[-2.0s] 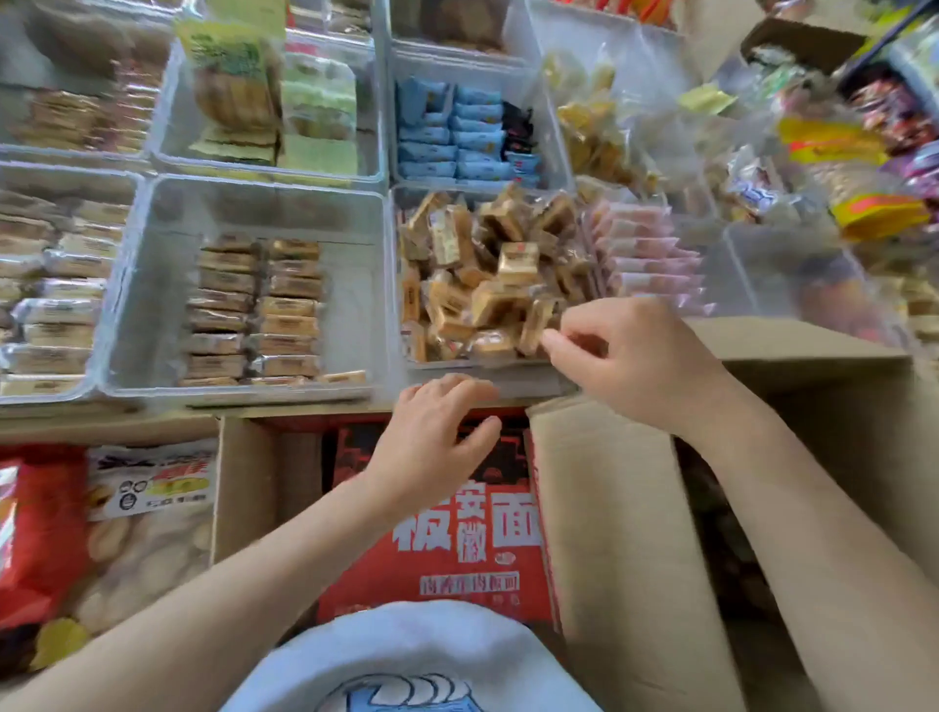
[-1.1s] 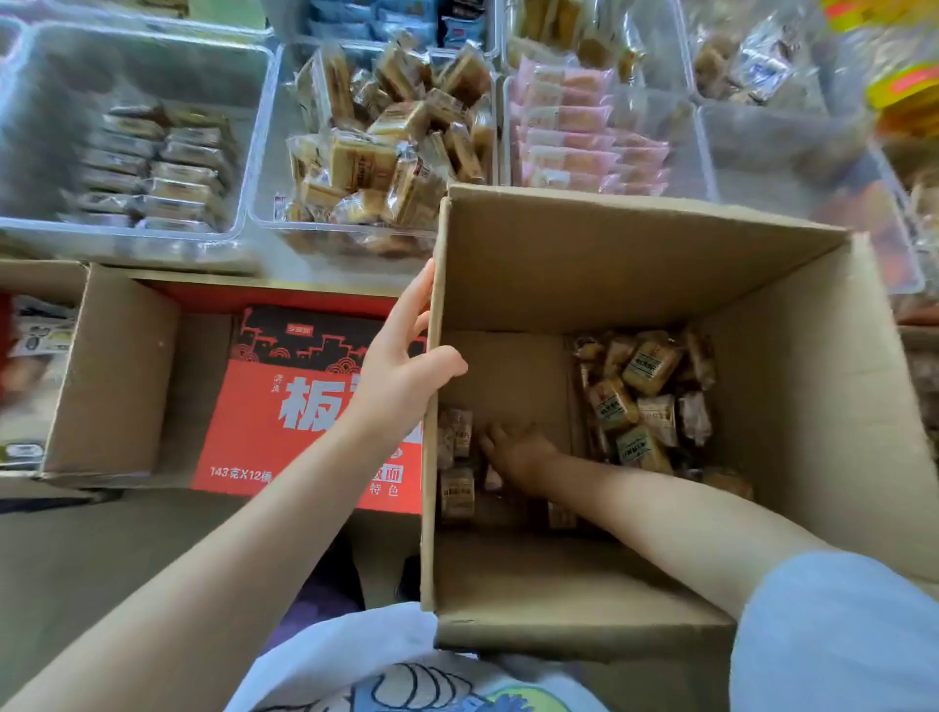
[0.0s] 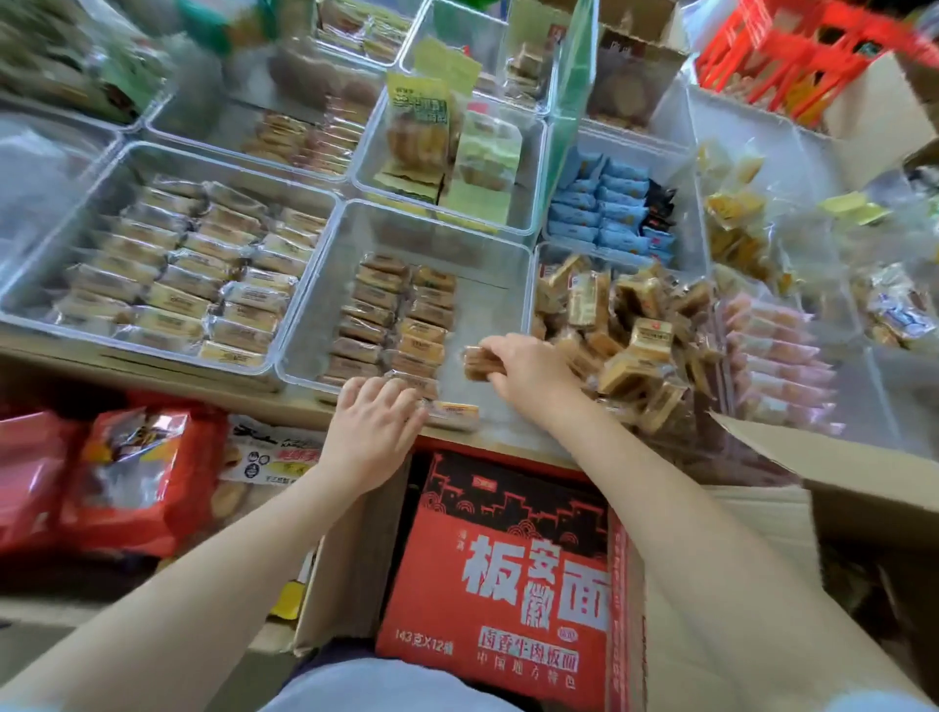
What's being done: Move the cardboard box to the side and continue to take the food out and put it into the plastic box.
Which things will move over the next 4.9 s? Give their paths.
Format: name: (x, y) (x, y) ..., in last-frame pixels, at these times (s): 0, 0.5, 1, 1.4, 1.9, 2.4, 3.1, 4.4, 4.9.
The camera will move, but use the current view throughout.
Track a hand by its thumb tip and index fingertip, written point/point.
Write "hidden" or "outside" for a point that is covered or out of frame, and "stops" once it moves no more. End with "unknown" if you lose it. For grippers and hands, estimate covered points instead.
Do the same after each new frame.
open cardboard box: (829, 587) (829, 587) (829, 587) (829, 587) (840, 653) (838, 638) (830, 595) stops
wrapped brown cake: (483, 361) (450, 392) stops
wrapped brown cake: hidden hidden hidden hidden hidden (645, 610) (931, 569) (447, 375) (460, 376)
left hand: (420, 410)/(408, 408) (415, 405)/(402, 411) (415, 404)/(402, 412) (585, 516)/(579, 465) (834, 685)/(845, 599) (825, 678)/(843, 600) (830, 594)/(791, 561) (387, 377)/(376, 387) (557, 496)/(547, 471)
right hand: (495, 371)/(485, 355) (444, 385)/(451, 383) (442, 375)/(460, 376) (730, 451)/(709, 453) (740, 628)/(724, 619) (650, 638)/(642, 585) outside (458, 384)/(455, 368) (703, 450)/(680, 451)

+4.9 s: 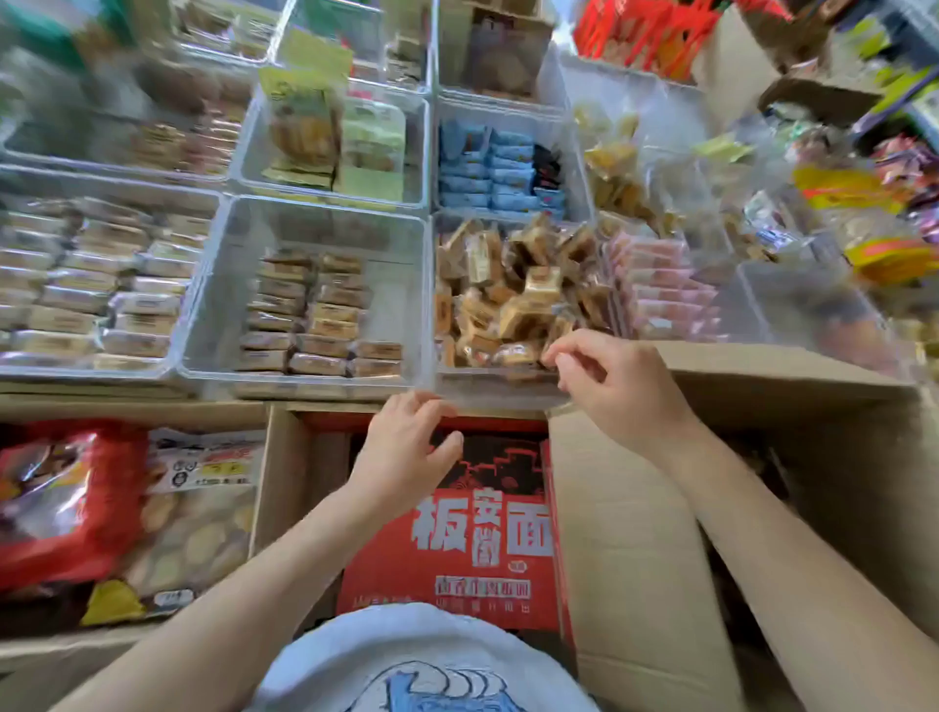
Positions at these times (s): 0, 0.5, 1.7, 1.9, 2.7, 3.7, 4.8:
open cardboard box: (763, 529) (780, 537) (778, 542) (778, 542) (778, 542) (778, 542) (750, 515)
wrapped brown cake: hidden hidden (728, 443) (570, 378) (368, 326) (379, 331) (379, 331)
left hand: (461, 429)/(455, 413) (719, 535)/(661, 451) (740, 476)/(710, 413) (566, 385)/(558, 375) (304, 370)/(314, 377) (451, 428)/(436, 388) (697, 518)/(659, 433)
right hand: (562, 354)/(546, 360) (678, 509)/(665, 502) (760, 408)/(658, 420) (640, 323)/(549, 383) (379, 309)/(374, 307) (538, 336)/(533, 362) (599, 624)/(579, 588)

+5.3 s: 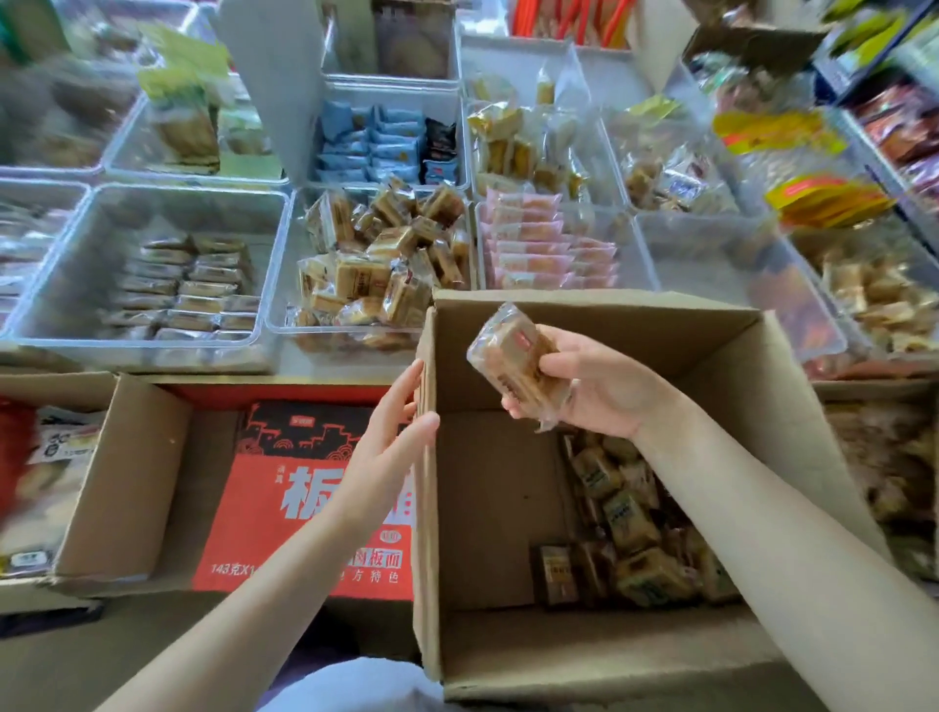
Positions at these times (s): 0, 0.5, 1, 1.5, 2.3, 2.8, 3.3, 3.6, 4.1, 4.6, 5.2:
open cardboard box: (631, 492) (632, 426) (632, 426) (632, 426) (632, 426) (596, 479) (607, 463) (589, 473) (611, 482) (630, 439) (630, 439)
wrapped brown cake: (519, 366) (297, 294) (198, 243) (239, 289) (248, 288) stops
wrapped yellow cake with green label: hidden hidden hidden hidden hidden hidden hidden hidden (600, 452) (372, 300) (190, 238)
left hand: (439, 410)/(426, 353) (194, 333)/(202, 331) (143, 309)/(147, 315) (135, 306)/(145, 331) (276, 371)/(295, 351) (516, 451)/(528, 399) (492, 448)/(500, 414) (493, 442)/(503, 414) (494, 438)/(505, 423) (348, 311)/(343, 284) (153, 304)/(147, 300)
right hand: (527, 361)/(488, 350) (285, 267)/(279, 282) (204, 254)/(197, 228) (241, 283)/(247, 282) (339, 294)/(325, 282) (622, 391)/(600, 390) (594, 469)/(585, 461) (597, 473)/(576, 447) (593, 461)/(585, 441) (391, 329)/(416, 303) (199, 248)/(200, 223)

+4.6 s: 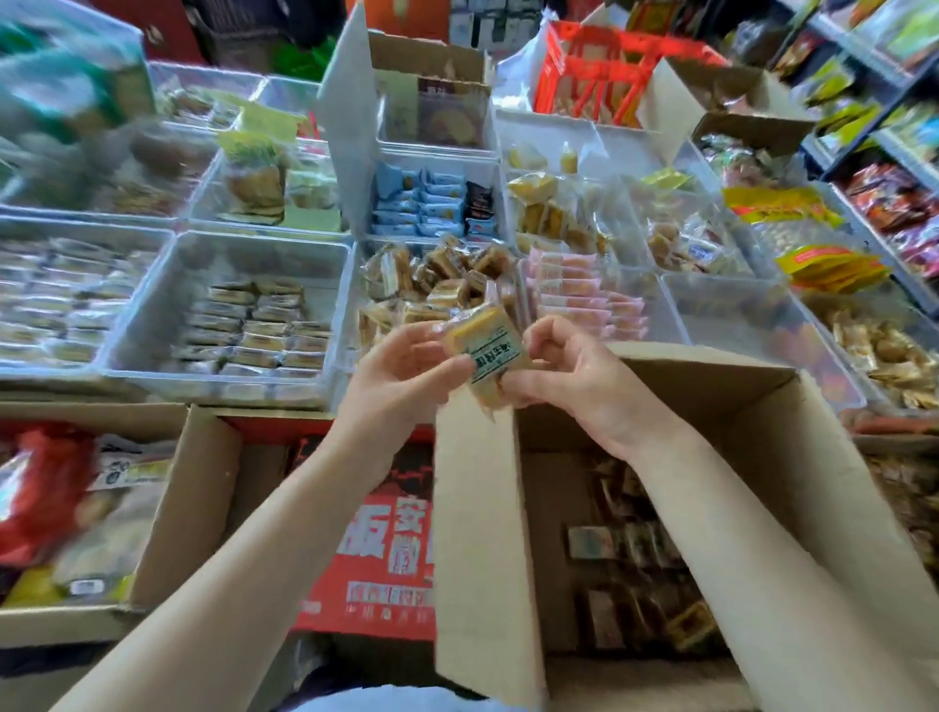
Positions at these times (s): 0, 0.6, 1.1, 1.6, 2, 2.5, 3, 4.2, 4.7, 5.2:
open cardboard box: (660, 529) (660, 529) (660, 529) (660, 529) (660, 529) (659, 553) (662, 544) (631, 472) stops
wrapped yellow cake with green label: (487, 352) (295, 292) (307, 314) stops
wrapped yellow cake with green label: hidden hidden hidden hidden hidden hidden (662, 472) (298, 335) (272, 254) (307, 306)
left hand: (476, 362)/(460, 337) (229, 342)/(221, 337) (230, 336)/(220, 350) (229, 335)/(220, 356) (275, 350)/(287, 360) (596, 410)/(581, 353) (587, 415)/(566, 344) (291, 299)/(290, 335) (208, 343)/(203, 359) (205, 345)/(199, 367)
right hand: (505, 378)/(524, 355) (294, 295)/(296, 274) (310, 297)/(303, 295) (304, 337)/(299, 310) (314, 344)/(303, 351) (669, 414)/(654, 403) (650, 490)/(648, 460) (297, 324)/(299, 314) (284, 257)/(284, 246) (318, 314)/(317, 302)

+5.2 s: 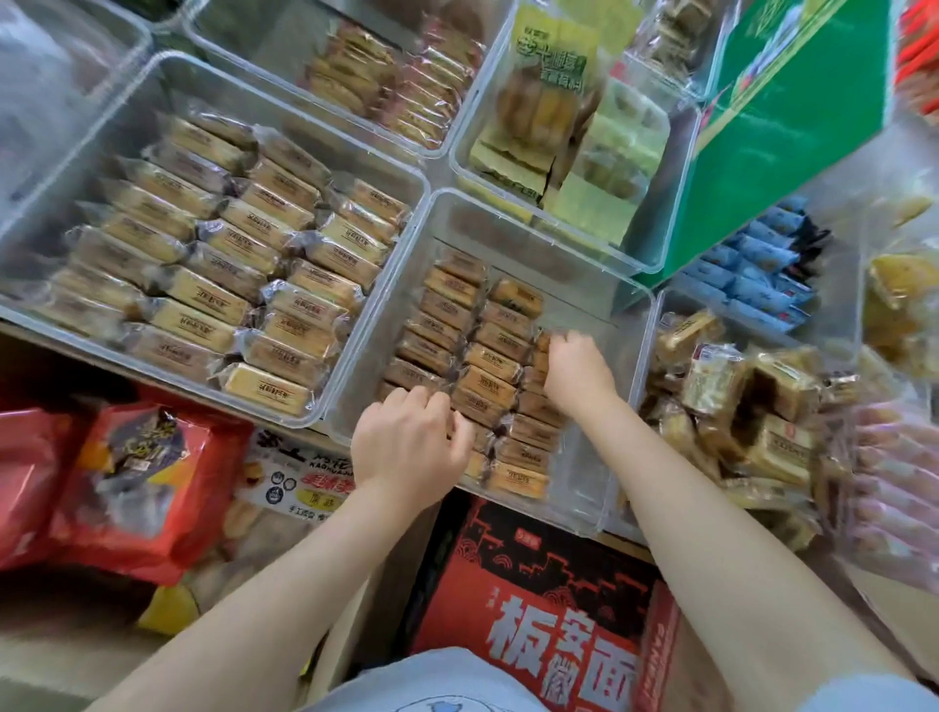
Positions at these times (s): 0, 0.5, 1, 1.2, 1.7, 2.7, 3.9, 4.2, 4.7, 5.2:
open cardboard box: (880, 646) (880, 646) (880, 646) outside outside (877, 635) (877, 635) (877, 635) (877, 635) outside
wrapped brown cake: hidden hidden hidden hidden outside outside (560, 315) (562, 322) (568, 330) (568, 330)
left hand: (450, 414)/(429, 434) (483, 458)/(458, 440) outside outside outside outside (458, 416)/(438, 379) (459, 415)/(439, 393) (624, 578)/(621, 522) outside
right hand: (565, 369)/(560, 338) (627, 503)/(598, 494) outside outside outside/(839, 700) outside (583, 325)/(573, 294) (565, 360)/(563, 327) (795, 604)/(780, 629) outside

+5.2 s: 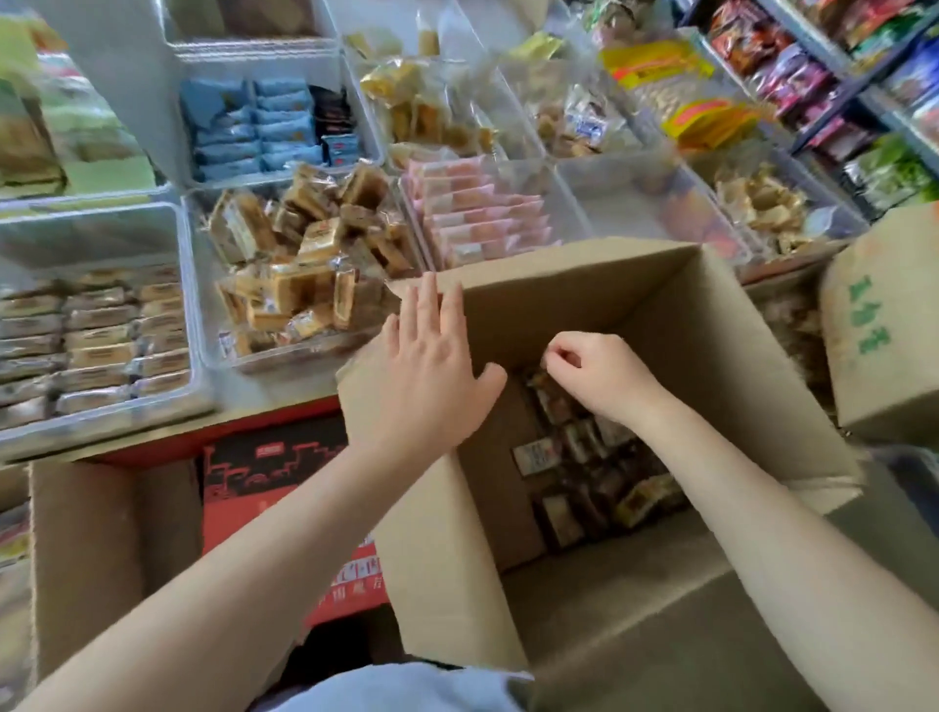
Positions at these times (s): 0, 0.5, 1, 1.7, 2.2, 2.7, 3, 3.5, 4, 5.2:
open cardboard box: (594, 448) (627, 431) (629, 435) (607, 381) (607, 381) (607, 381) (607, 381) (607, 381) (589, 465) (636, 448)
wrapped yellow cake with green label: (537, 455) (532, 458) (514, 371) (147, 379) outside outside outside outside hidden hidden
left hand: (489, 349)/(450, 269) (476, 354)/(442, 278) (483, 347)/(446, 276) (169, 368)/(149, 324) outside outside outside (23, 434)/(40, 415) (536, 342)/(522, 258) (536, 329)/(507, 270)
right hand: (549, 352)/(539, 366) (550, 457)/(532, 440) (515, 396)/(516, 372) (175, 370)/(179, 340) outside outside outside (47, 386)/(33, 402) (579, 335)/(561, 334) (580, 319)/(545, 320)

